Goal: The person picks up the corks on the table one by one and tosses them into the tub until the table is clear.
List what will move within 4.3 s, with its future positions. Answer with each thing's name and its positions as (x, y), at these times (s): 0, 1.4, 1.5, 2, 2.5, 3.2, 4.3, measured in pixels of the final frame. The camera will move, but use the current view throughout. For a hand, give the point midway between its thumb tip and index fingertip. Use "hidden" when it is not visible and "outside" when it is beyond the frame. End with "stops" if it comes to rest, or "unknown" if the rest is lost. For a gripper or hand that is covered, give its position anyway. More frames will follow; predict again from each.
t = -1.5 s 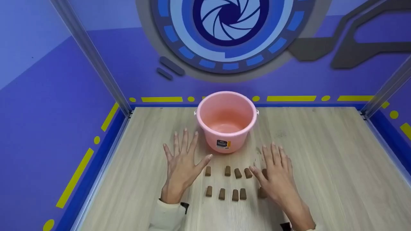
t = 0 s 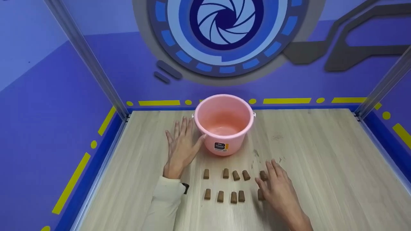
left hand: (200, 129) (196, 114) (197, 114) (201, 115) stops
right hand: (264, 172) (266, 180) (266, 180) (267, 183) (267, 185) (266, 193) (262, 196)

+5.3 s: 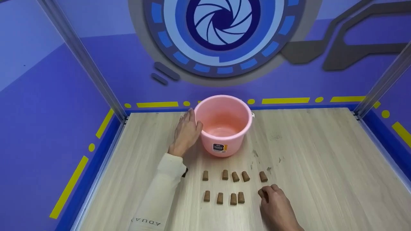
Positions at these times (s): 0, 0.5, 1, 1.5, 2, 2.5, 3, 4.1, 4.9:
brown cork: (261, 193) (262, 190) (262, 186) (261, 178) (260, 171) (259, 161) (258, 155) (256, 142) (253, 134)
right hand: (263, 196) (263, 191) (265, 188) (263, 181) (262, 174) (262, 164) (261, 159) (258, 146) (255, 137)

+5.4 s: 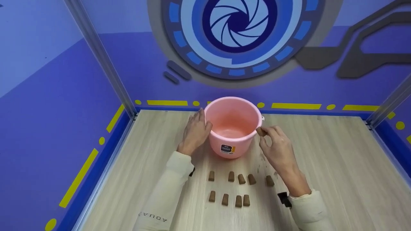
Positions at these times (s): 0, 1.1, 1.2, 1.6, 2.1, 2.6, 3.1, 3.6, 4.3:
brown cork: (261, 132) (253, 127) (252, 126) (250, 125) (249, 125) (248, 125) (228, 130) stops
right hand: (262, 135) (255, 130) (254, 130) (252, 128) (250, 129) (249, 129) (251, 129) (258, 132) (271, 144)

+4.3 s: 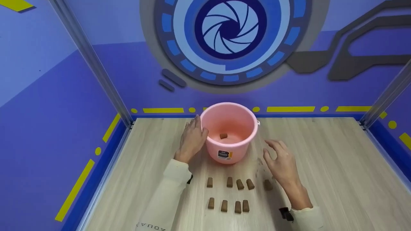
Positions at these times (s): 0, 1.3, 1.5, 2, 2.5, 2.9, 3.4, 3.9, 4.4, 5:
right hand: (267, 148) (275, 158) (272, 162) (268, 174) (266, 177) (266, 178) (265, 179) (265, 183) stops

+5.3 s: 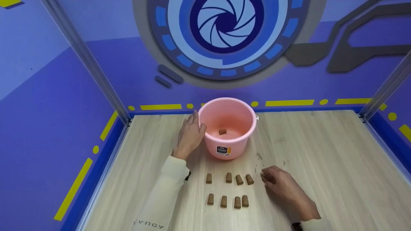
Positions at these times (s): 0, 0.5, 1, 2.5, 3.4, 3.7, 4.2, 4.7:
brown cork: (265, 176) (266, 180) (268, 177) (262, 160) (259, 144) (257, 139) (253, 134) (250, 130)
right hand: (265, 180) (265, 181) (267, 179) (262, 162) (261, 146) (258, 141) (254, 136) (251, 131)

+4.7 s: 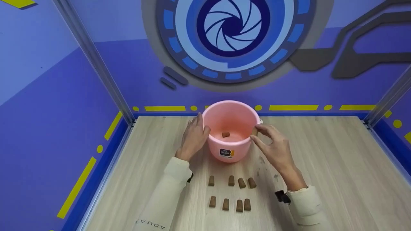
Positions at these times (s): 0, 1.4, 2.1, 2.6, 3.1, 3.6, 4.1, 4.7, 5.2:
right hand: (255, 134) (250, 132) (250, 132) (252, 135) (256, 142) (254, 150) (250, 163) (251, 177) (251, 183)

